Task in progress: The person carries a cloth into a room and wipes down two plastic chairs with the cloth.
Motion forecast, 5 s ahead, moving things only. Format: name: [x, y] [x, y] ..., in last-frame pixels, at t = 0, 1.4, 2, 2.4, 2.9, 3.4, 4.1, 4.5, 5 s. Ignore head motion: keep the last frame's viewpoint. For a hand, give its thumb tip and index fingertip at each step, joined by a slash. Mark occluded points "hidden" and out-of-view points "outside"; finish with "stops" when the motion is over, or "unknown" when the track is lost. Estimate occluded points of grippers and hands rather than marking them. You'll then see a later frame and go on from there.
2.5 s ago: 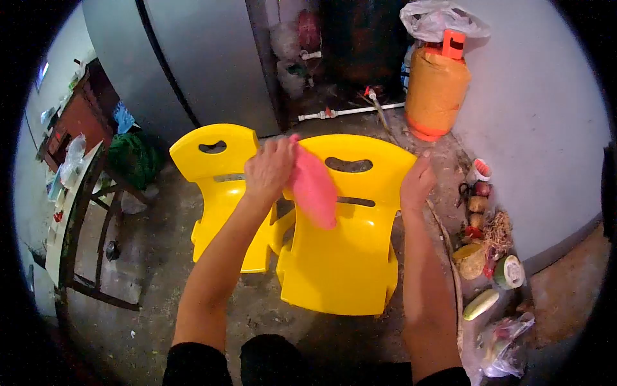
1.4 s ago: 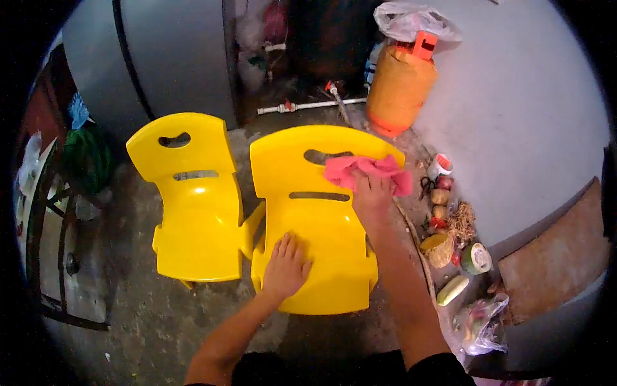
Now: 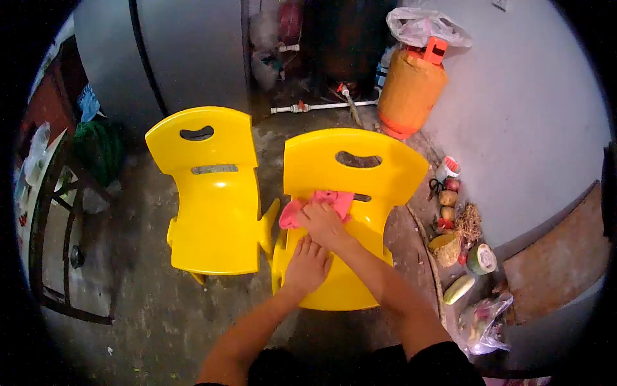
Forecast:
pink cloth: [316, 207] [379, 213] [350, 347] [336, 279] [352, 232] [296, 267] [337, 286] [334, 300] [309, 265]
left hand: [328, 257]/[323, 239] [329, 261]/[323, 245] [322, 252]/[320, 237] [314, 253]/[335, 250] [365, 246]/[372, 234] [312, 273]/[315, 265] [357, 294]/[359, 289] [339, 305]/[344, 300] [314, 277]/[328, 269]
right hand: [307, 222]/[300, 213] [366, 221]/[361, 210] [350, 329]/[338, 320] [345, 259]/[338, 249] [374, 245]/[384, 237] [374, 244]/[386, 238] [380, 242]/[384, 237] stops

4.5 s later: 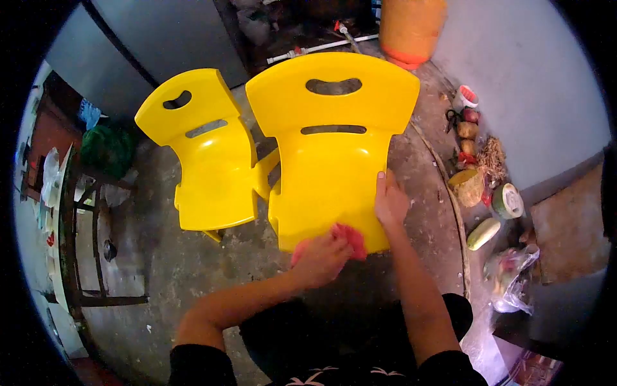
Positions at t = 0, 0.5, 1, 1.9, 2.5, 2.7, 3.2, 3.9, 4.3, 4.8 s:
pink cloth: [333, 243] [301, 206] [320, 158] [335, 233] [279, 275] [287, 271] [307, 242] [303, 245] [289, 248] [202, 204]
yellow plastic chair: [333, 152] [333, 152] [333, 152] [333, 152] [334, 154] [341, 155] [376, 146] [378, 143] stops
left hand: [338, 249]/[344, 243] [308, 219]/[322, 209] [333, 155]/[337, 145] [339, 239]/[344, 230] [275, 247]/[279, 245] [296, 239]/[294, 236] [311, 211]/[315, 211] [309, 210]/[311, 217] [304, 215]/[300, 224] [202, 185]/[202, 189]
right hand: [380, 176]/[388, 169] [380, 174]/[387, 169] [397, 173]/[390, 172] [382, 181]/[389, 171] [388, 181]/[395, 182] [397, 186]/[397, 186] [397, 221]/[407, 199] [386, 62]/[393, 49] [451, 67]/[455, 76] [270, 171]/[266, 164]

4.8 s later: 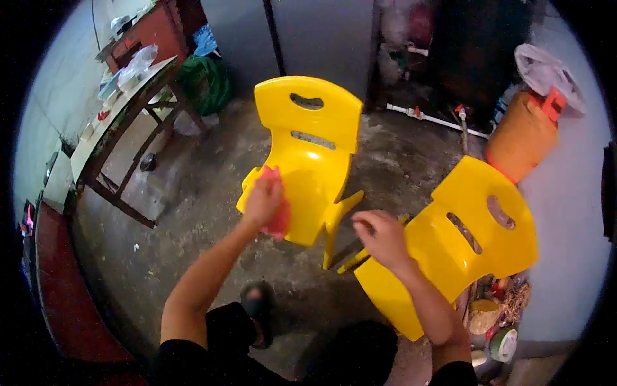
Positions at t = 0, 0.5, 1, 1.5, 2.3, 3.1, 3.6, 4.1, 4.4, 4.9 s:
pink cloth: [274, 205] [258, 182] [280, 163] [334, 188] [286, 161] [330, 196] [307, 225] [308, 209] [317, 182] [301, 173]
left hand: [285, 191]/[282, 191] [266, 186]/[262, 183] [282, 175]/[274, 160] [329, 194]/[329, 191] [283, 166]/[284, 154] [326, 196]/[327, 192] [312, 220]/[308, 219] [286, 207]/[291, 200] [273, 206]/[274, 193] [271, 203]/[272, 191]
right hand: [358, 225]/[357, 217] [316, 194]/[320, 174] [336, 191]/[350, 181] [341, 188]/[347, 182] [341, 186]/[349, 181] [344, 187]/[348, 181] [343, 189]/[349, 181] [310, 221]/[309, 200] [315, 195]/[314, 178] [303, 182]/[304, 173]

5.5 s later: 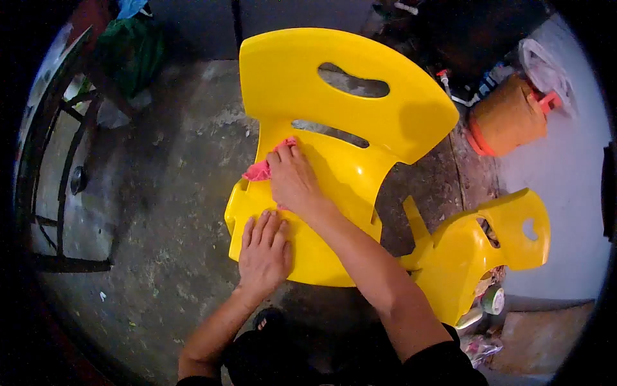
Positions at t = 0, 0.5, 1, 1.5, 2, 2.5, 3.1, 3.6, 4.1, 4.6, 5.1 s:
pink cloth: [269, 165] [342, 227] [276, 276] [300, 267] [310, 256] [297, 247] [337, 203] [363, 215] [357, 201] [243, 228] [243, 220]
left hand: [286, 244]/[283, 223] [279, 239]/[279, 221] [277, 285]/[264, 253] [292, 275]/[303, 257] [309, 274]/[316, 257] [290, 246]/[296, 223] [333, 204]/[334, 195] [354, 218]/[358, 202] [353, 207]/[357, 194] [240, 232]/[232, 216] [234, 216]/[230, 198]
right hand: [278, 174]/[275, 159] [343, 236]/[342, 221] [284, 305]/[279, 271] [362, 219]/[378, 202] [343, 197]/[375, 187] [368, 208]/[375, 192] [376, 210]/[376, 195] [377, 208]/[377, 196] [379, 208]/[377, 196] [381, 207]/[380, 195] [257, 245]/[256, 214]

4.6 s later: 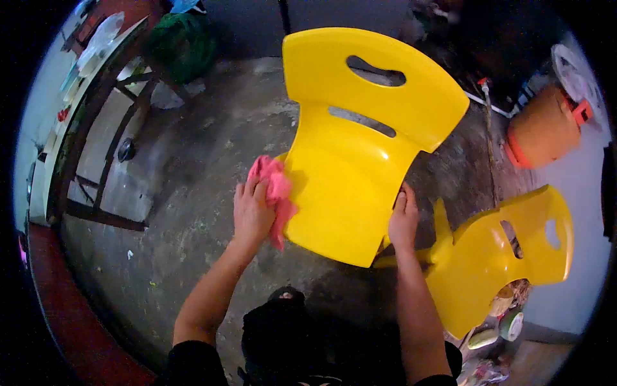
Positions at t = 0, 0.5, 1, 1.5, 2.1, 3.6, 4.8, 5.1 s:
pink cloth: [273, 193] [274, 186] [273, 229] [286, 166] [301, 149] [348, 247] [409, 196] [395, 193]
left hand: [269, 196]/[265, 181] [267, 181]/[266, 166] [269, 221]/[268, 217] [283, 152]/[286, 148] [304, 142]/[302, 145] [303, 220]/[304, 223] [365, 216]/[362, 189] [364, 215]/[362, 189]
right hand: [402, 193]/[403, 183] [282, 207]/[285, 180] [279, 216]/[285, 181] [271, 224]/[286, 183] [271, 220]/[285, 180] [387, 248]/[393, 233] [410, 194]/[404, 183] [388, 169]/[381, 167]

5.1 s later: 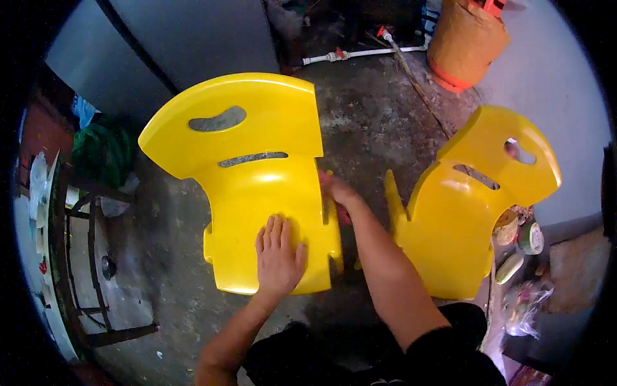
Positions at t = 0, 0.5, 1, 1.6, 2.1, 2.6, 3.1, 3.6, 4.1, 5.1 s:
pink cloth: [335, 196] [339, 210] [344, 278] [350, 271] [276, 277] [234, 256] [248, 252] [298, 286] [146, 242] [164, 152]
left hand: [301, 245]/[286, 221] [301, 244]/[286, 222] [302, 244]/[287, 222] [298, 244]/[284, 223] [249, 292]/[249, 274] [236, 255]/[236, 242] [255, 239]/[258, 233] [307, 291]/[307, 284] [133, 230]/[126, 218] [147, 149]/[141, 159]
right hand: [316, 177]/[309, 179] [335, 222]/[334, 210] [334, 276]/[337, 268] [352, 263]/[356, 254] [261, 310]/[254, 285] [304, 238]/[309, 212] [306, 244]/[313, 210] [319, 234]/[319, 215] [323, 172]/[341, 144] [285, 108]/[298, 79]

